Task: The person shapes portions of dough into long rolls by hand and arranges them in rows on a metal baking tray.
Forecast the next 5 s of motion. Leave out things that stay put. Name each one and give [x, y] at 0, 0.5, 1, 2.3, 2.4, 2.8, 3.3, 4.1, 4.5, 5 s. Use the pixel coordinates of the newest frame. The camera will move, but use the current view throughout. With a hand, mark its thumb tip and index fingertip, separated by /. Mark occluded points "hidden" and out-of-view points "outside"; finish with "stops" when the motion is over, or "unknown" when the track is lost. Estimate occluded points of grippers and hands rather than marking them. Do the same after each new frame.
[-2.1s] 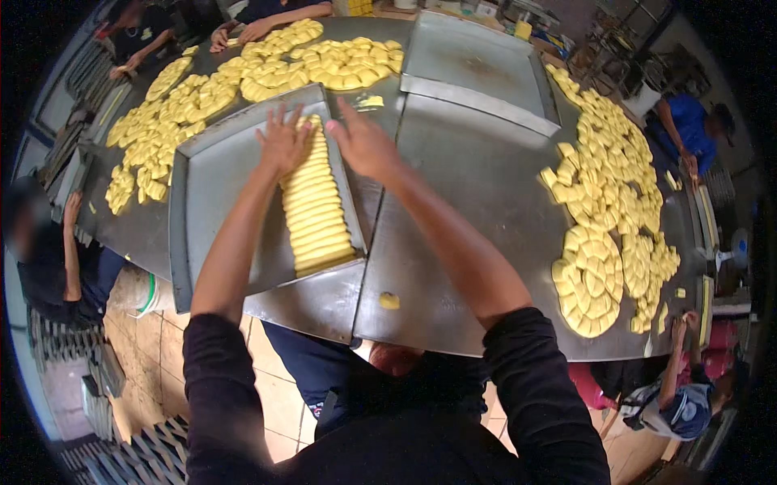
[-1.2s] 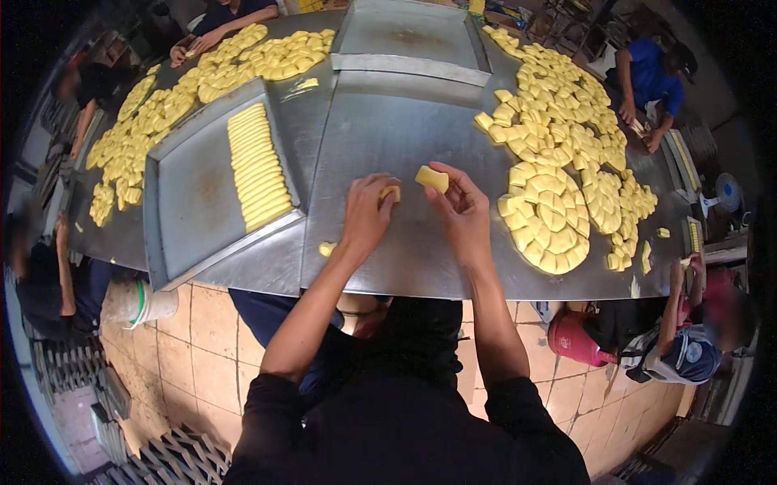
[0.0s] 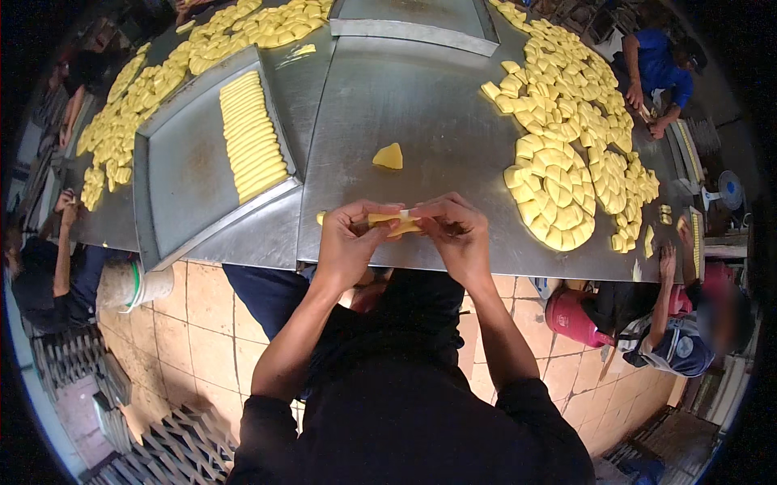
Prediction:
yellow dough portion: [396, 223] [407, 225] [411, 233] [410, 237] [408, 238] [408, 241] [408, 239] [410, 233] stops
left hand: [395, 222]/[400, 205] [401, 224]/[404, 213] [406, 225]/[407, 221] [394, 231]/[378, 207] [394, 224]/[379, 203] [401, 235]/[389, 213] [409, 233]/[393, 212] [408, 228]/[379, 207] [399, 222]/[373, 204] [390, 221]/[361, 211]
right hand: [418, 223]/[411, 208] [414, 227]/[408, 209] [426, 228]/[420, 217] [430, 223]/[449, 218] [435, 227]/[454, 222] [421, 232]/[437, 227] [416, 234]/[427, 230] [414, 231]/[439, 225] [416, 228]/[440, 222] [420, 227]/[445, 223]

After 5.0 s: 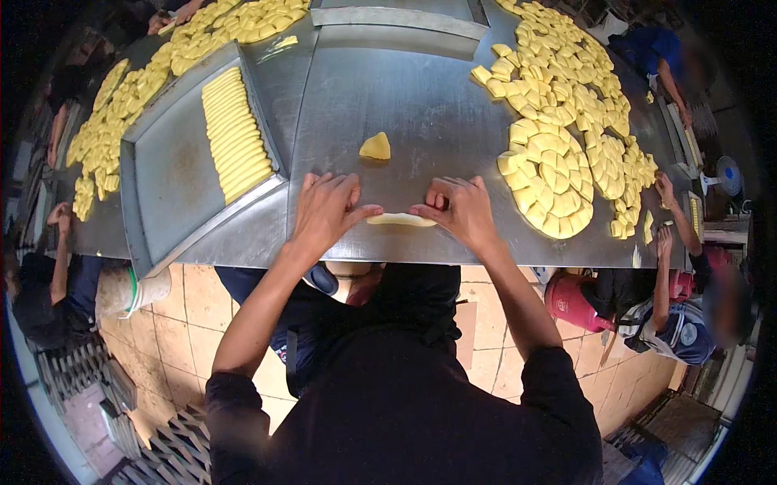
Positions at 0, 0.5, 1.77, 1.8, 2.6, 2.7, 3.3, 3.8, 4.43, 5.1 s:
yellow dough portion: [401, 219] [399, 220] [390, 191] stops
yellow dough portion: [375, 148] [375, 148] [382, 217] [382, 219] [393, 230] [395, 237] stops
left hand: [379, 213]/[349, 204] [385, 227]/[390, 211] [381, 215]/[386, 197] [384, 217]/[391, 200] [389, 235]/[391, 220] [377, 233]/[382, 224] [383, 235]/[377, 228] [382, 235]/[361, 213] [382, 235]/[366, 216] [388, 243]/[373, 222]
right hand: [411, 218]/[437, 212] [413, 223]/[404, 205] [391, 226]/[383, 199] [391, 227]/[384, 200] [407, 222]/[405, 205] [407, 235]/[402, 220] [411, 223]/[414, 216] [418, 232]/[435, 222] [419, 234]/[434, 227] [416, 239]/[429, 230]

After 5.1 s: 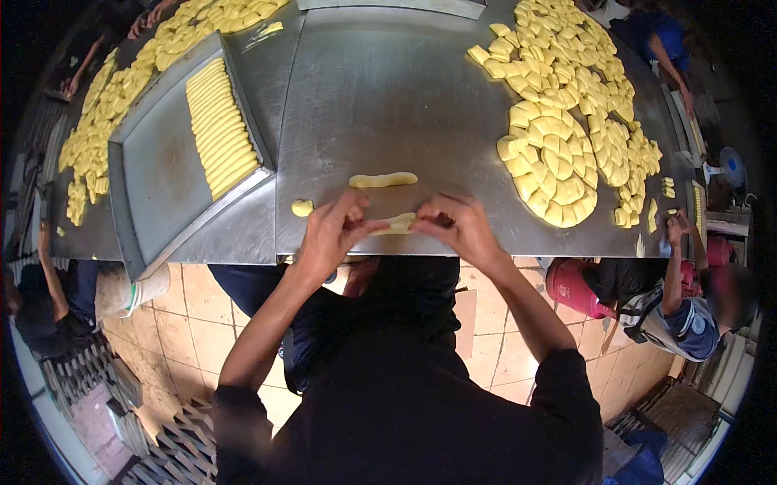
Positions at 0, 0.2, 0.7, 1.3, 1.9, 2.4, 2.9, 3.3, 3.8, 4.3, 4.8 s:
yellow dough portion: [393, 224] [391, 226] [392, 223] [391, 216] [391, 214] [384, 188] [391, 187] [385, 186] stops
yellow dough portion: hidden hidden hidden hidden hidden hidden [499, 69] [497, 67] [443, 137] [384, 193] [375, 198]
left hand: [383, 233]/[366, 212] [388, 219]/[371, 203] [386, 218]/[353, 204] [379, 208]/[345, 200] [369, 221]/[367, 209] [359, 203]/[358, 174] [376, 195]/[384, 157] [398, 221]/[403, 183] [370, 202]/[372, 185] [373, 189]/[369, 169] [378, 205]/[384, 175]
right hand: [412, 229]/[425, 219] [397, 223]/[412, 212] [398, 213]/[427, 208] [395, 208]/[428, 203] [412, 220]/[411, 207] [410, 195]/[404, 166] [419, 187]/[404, 164] [482, 69]/[494, 54] [441, 122]/[446, 111] [390, 201]/[389, 174] [393, 206]/[386, 174]

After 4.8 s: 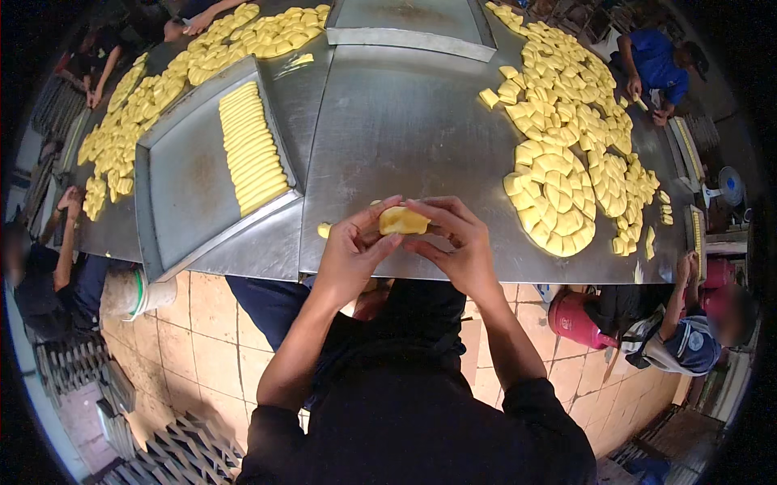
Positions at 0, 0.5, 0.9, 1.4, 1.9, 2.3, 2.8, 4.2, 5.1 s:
yellow dough portion: [403, 221] [409, 248] [411, 259] [408, 261] [408, 256] [409, 257] [410, 256] [407, 249] [402, 223]
left hand: [400, 231]/[405, 205] [404, 244]/[407, 230] [400, 253]/[400, 243] [404, 255]/[387, 244] [399, 252]/[381, 238] [400, 258]/[382, 240] [403, 250]/[385, 232] [399, 241]/[372, 229] [381, 232]/[384, 217]
right hand: [412, 232]/[408, 203] [422, 242]/[417, 230] [418, 253]/[416, 243] [415, 257]/[425, 246] [438, 260]/[438, 252] [435, 255]/[450, 252] [431, 250]/[446, 248] [417, 241]/[443, 237] [423, 235]/[419, 217]

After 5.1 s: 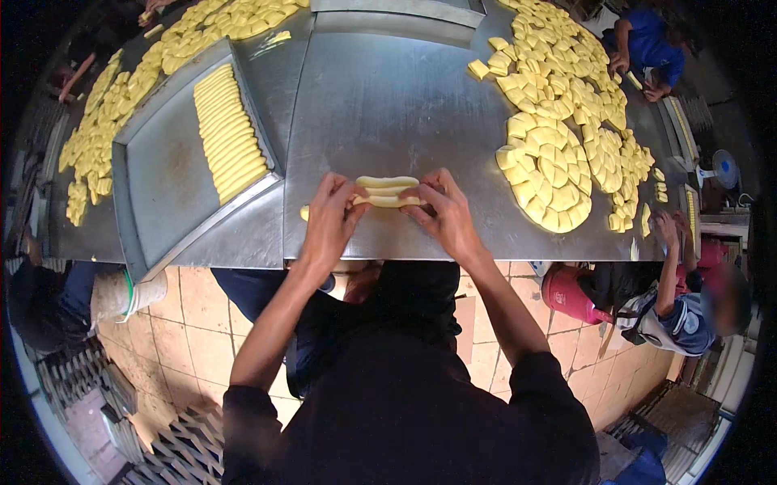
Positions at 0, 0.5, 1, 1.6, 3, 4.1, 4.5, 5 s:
metal baking tray with a row of dough rolls: [194, 155] [194, 155] [194, 155] [194, 155] [194, 155] [192, 160] [195, 160] [180, 161]
yellow dough portion: [387, 182] [382, 183] [382, 186] [206, 80] [215, 66] [208, 68] stops
yellow dough portion: [387, 192] [383, 192] [385, 196] [210, 87] [218, 70] [211, 72] stops
yellow dough portion: [387, 201] [385, 202] [385, 206] [207, 95] [220, 73] [213, 77] stops
left hand: [365, 211]/[367, 195] [365, 198]/[358, 176] [376, 195]/[374, 182] [200, 101]/[202, 86] [201, 85]/[202, 72] [251, 97]/[239, 79] [254, 107]/[245, 87] [251, 119]/[239, 98]
right hand: [410, 213]/[405, 194] [412, 202]/[415, 174] [408, 191]/[409, 179] [233, 81]/[230, 62] [238, 53]/[235, 54] [242, 59]/[236, 33] [236, 52]/[235, 32] [307, 172]/[304, 162]

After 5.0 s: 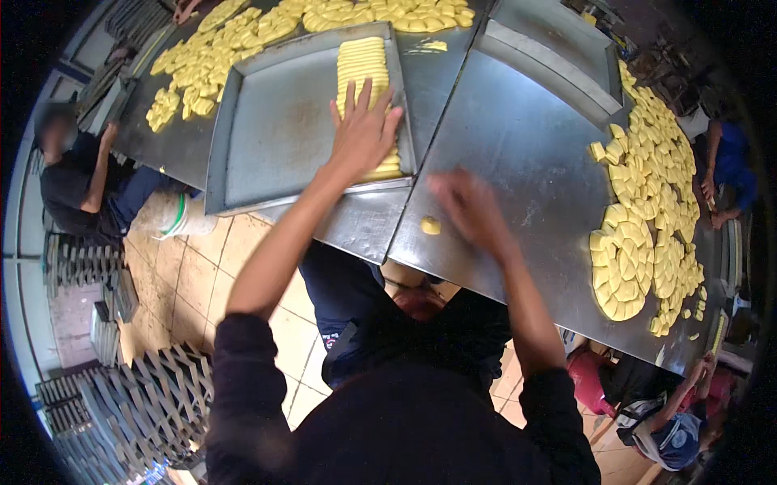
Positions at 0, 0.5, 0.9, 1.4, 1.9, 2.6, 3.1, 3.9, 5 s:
metal baking tray with a row of dough rolls: [310, 121] [307, 123] [324, 132] [350, 135] stops
small yellow dough scrap: [431, 226] [443, 237] [451, 240] [444, 218] [454, 178] [451, 197] stops
yellow dough portion: hidden hidden hidden hidden hidden [569, 262] [543, 266] [511, 257] [509, 265]
pair of joined yellow dough portions: hidden hidden hidden [603, 245] [599, 245] [578, 243] [580, 253] stops
left hand: [398, 115]/[390, 89] [369, 192]/[362, 186] [398, 197]/[395, 191] [421, 217]/[421, 201] [447, 197]/[453, 184] [466, 250]/[477, 242] [479, 262]/[487, 254] [510, 258]/[513, 234] [511, 264]/[513, 254]
right hand: [436, 189]/[433, 178] [435, 245]/[437, 234] [449, 247]/[449, 232] [472, 249]/[480, 224] [590, 256]/[610, 244] [565, 262]/[577, 252] [542, 266]/[553, 251] [513, 271]/[519, 250] [519, 262]/[521, 247]

